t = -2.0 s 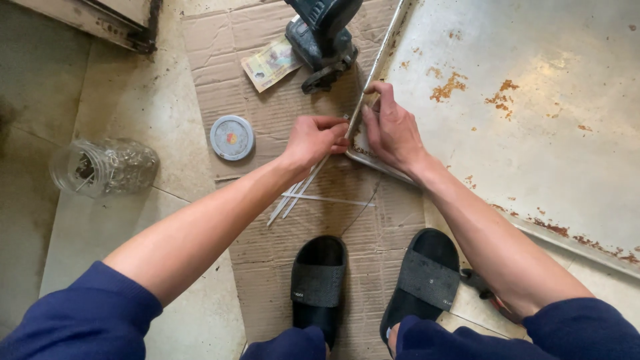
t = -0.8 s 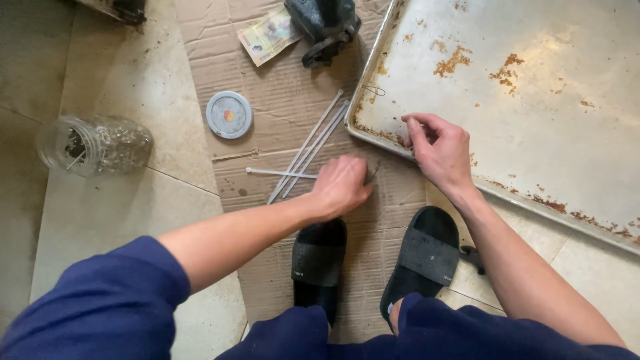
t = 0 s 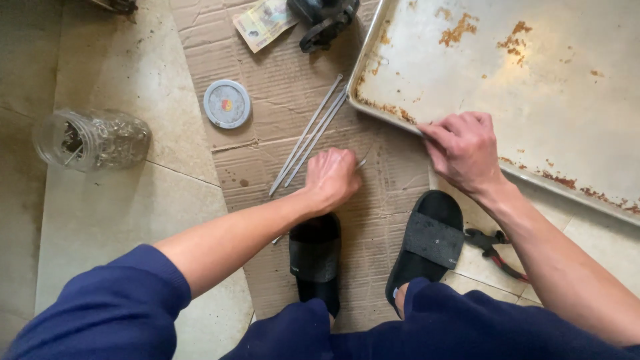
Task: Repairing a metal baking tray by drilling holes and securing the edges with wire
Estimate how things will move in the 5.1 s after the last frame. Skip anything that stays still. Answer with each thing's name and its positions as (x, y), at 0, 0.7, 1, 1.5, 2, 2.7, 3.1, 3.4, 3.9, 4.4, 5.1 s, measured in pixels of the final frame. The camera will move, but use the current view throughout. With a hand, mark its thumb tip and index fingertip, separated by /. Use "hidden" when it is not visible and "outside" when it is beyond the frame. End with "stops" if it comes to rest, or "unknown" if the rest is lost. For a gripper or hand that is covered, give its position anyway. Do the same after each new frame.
rusty metal baking tray: (515, 75) outside stops
thin metal wire: (362, 162) (327, 181) (328, 172) (320, 140) outside outside outside outside outside outside outside
left hand: (351, 178)/(342, 177) (317, 162)/(318, 156) (320, 190)/(316, 188) (313, 139)/(319, 135) (551, 86)/(531, 102) outside outside outside outside outside (600, 30)/(587, 10)
right hand: (427, 136)/(421, 130) (357, 154)/(363, 144) (358, 152)/(355, 144) (379, 131)/(370, 129) outside (613, 100)/(587, 117) (586, 90)/(561, 103) (560, 88)/(546, 107) (542, 83)/(506, 86) (527, 84)/(509, 98) (526, 212)/(526, 206)

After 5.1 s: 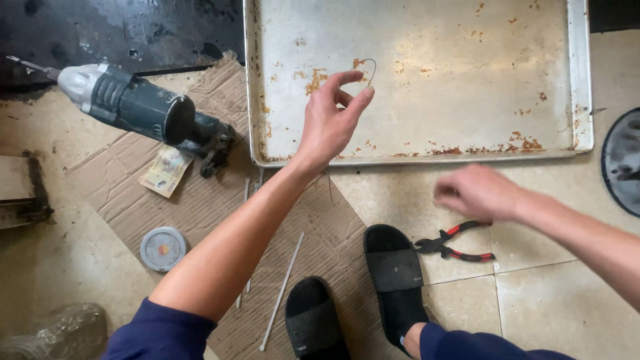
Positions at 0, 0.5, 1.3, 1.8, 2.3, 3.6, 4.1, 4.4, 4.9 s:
red and black cutting pliers: (452, 244) (463, 245) (443, 151) (446, 152) (441, 161) (353, 197) (363, 209) (366, 214) (366, 214)
thin metal wire: (370, 68) (382, 71) (403, 97) (405, 98) (386, 108) (297, 220) (284, 203) (290, 219) (287, 219)
short cut piece of wire: hidden hidden hidden hidden hidden hidden (283, 151) (309, 126) (344, 107)
left hand: (370, 89)/(362, 75) (376, 96)/(372, 74) (395, 116)/(402, 86) (394, 117)/(404, 84) (381, 119)/(389, 93) (298, 193)/(305, 200) (278, 183)/(284, 179) (299, 171)/(311, 169) (315, 161)/(306, 130)
right hand: (433, 208)/(433, 201) (458, 250)/(465, 257) (443, 140)/(436, 177) (443, 140)/(439, 177) (429, 142)/(449, 182) (379, 203)/(372, 190) (374, 223)/(382, 214) (339, 168)/(335, 161) (339, 113)/(333, 122)

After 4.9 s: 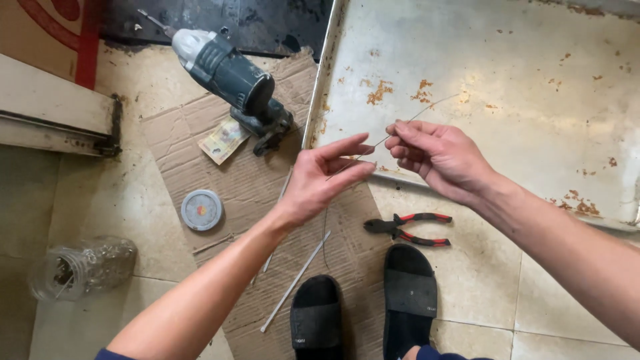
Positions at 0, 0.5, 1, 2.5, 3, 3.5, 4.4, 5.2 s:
thin metal wire: (326, 212) (324, 202) (323, 208) (325, 205) (323, 210) (319, 233) (318, 214) (352, 260)
short cut piece of wire: (408, 121) (368, 131) (368, 125) (389, 117) (392, 118) (383, 111) (393, 121) (447, 155)
left hand: (367, 165)/(366, 134) (361, 131)/(363, 124) (366, 117)/(366, 113) (379, 133)/(381, 130) (396, 151)/(399, 165) (369, 145)/(368, 156) (379, 156)/(383, 161) (427, 174)/(431, 178)
right hand: (401, 126)/(392, 133) (383, 123)/(376, 116) (378, 133)/(377, 148) (397, 110)/(391, 102) (393, 115)/(388, 111) (382, 83)/(380, 104) (402, 99)/(382, 112) (471, 123)/(449, 133)

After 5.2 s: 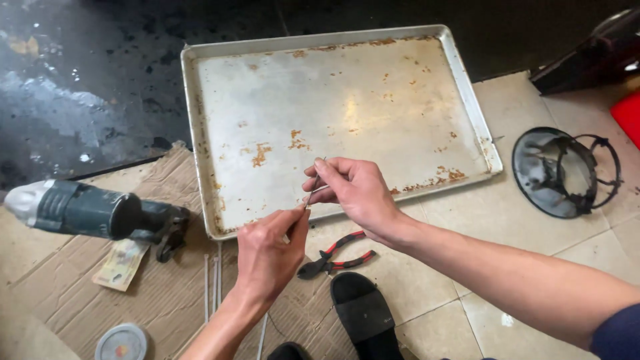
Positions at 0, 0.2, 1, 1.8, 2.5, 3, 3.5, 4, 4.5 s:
thin metal wire: (272, 322) (280, 323) (246, 327) hidden hidden hidden hidden (244, 240) (250, 275)
short cut piece of wire: (312, 192) (324, 197) (271, 167) (207, 75) (198, 73) (182, 72) (174, 77) hidden hidden
left hand: (305, 214)/(309, 215) (317, 216)/(317, 229) (288, 201)/(283, 187) (178, 89)/(172, 88) (182, 82)/(191, 82) (180, 81)/(188, 82) (172, 78)/(185, 81) (254, 253)/(250, 251) (259, 289)/(259, 293)
right hand: (315, 162)/(307, 173) (330, 168)/(322, 183) (274, 179)/(270, 178) (215, 78)/(215, 81) (210, 71)/(208, 76) (197, 71)/(199, 68) (193, 62)/(196, 65) (250, 153)/(248, 157) (242, 238)/(241, 239)

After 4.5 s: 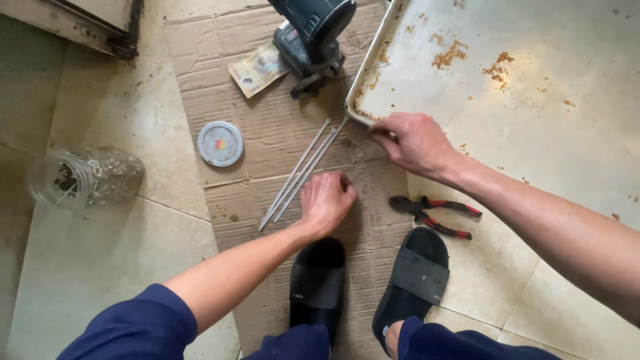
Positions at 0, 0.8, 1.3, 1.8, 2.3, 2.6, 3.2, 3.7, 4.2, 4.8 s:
red and black cutting pliers: (432, 213) (428, 208) (479, 78) (474, 71) (482, 69) (488, 75) (499, 83) (399, 199) stops
thin metal wire: (352, 170) (378, 117) (382, 95) (383, 97) (385, 96) (385, 94) (372, 97) (377, 93) (383, 112) (382, 104)
left hand: (352, 188)/(347, 190) (375, 132)/(375, 127) (378, 106)/(381, 99) (382, 106)/(384, 98) (382, 106)/(384, 97) (377, 106)/(384, 97) (366, 110)/(377, 107) (375, 102)/(379, 103) (380, 114)/(382, 119) (382, 103)/(382, 110)
right hand: (378, 134)/(375, 134) (437, 230)/(447, 226) (472, 114)/(476, 95) (471, 103)/(481, 93) (474, 99)/(489, 93) (469, 103)/(474, 102) (473, 120)/(451, 108) (406, 159)/(401, 151) (396, 103)/(383, 100) (397, 95)/(390, 92)

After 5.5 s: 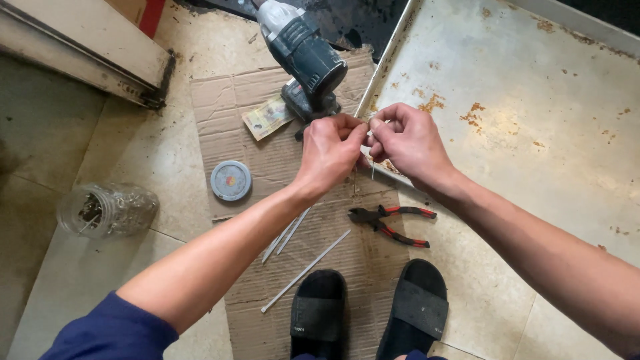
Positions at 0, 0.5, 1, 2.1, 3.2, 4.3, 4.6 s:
thin metal wire: (369, 130) (371, 123) (374, 123) (373, 131) (385, 134) (373, 170) (377, 170)
left hand: (367, 129)/(373, 132) (367, 128)/(370, 129) (369, 131)/(375, 131) (370, 132)/(374, 137) (379, 130)/(387, 129) (364, 187)/(371, 177) (363, 184)/(374, 167)
right hand: (372, 123)/(371, 124) (374, 120)/(371, 116) (378, 130)/(369, 122) (377, 124)/(374, 130) (388, 133)/(381, 116) (374, 179)/(381, 171) (384, 174)/(399, 172)

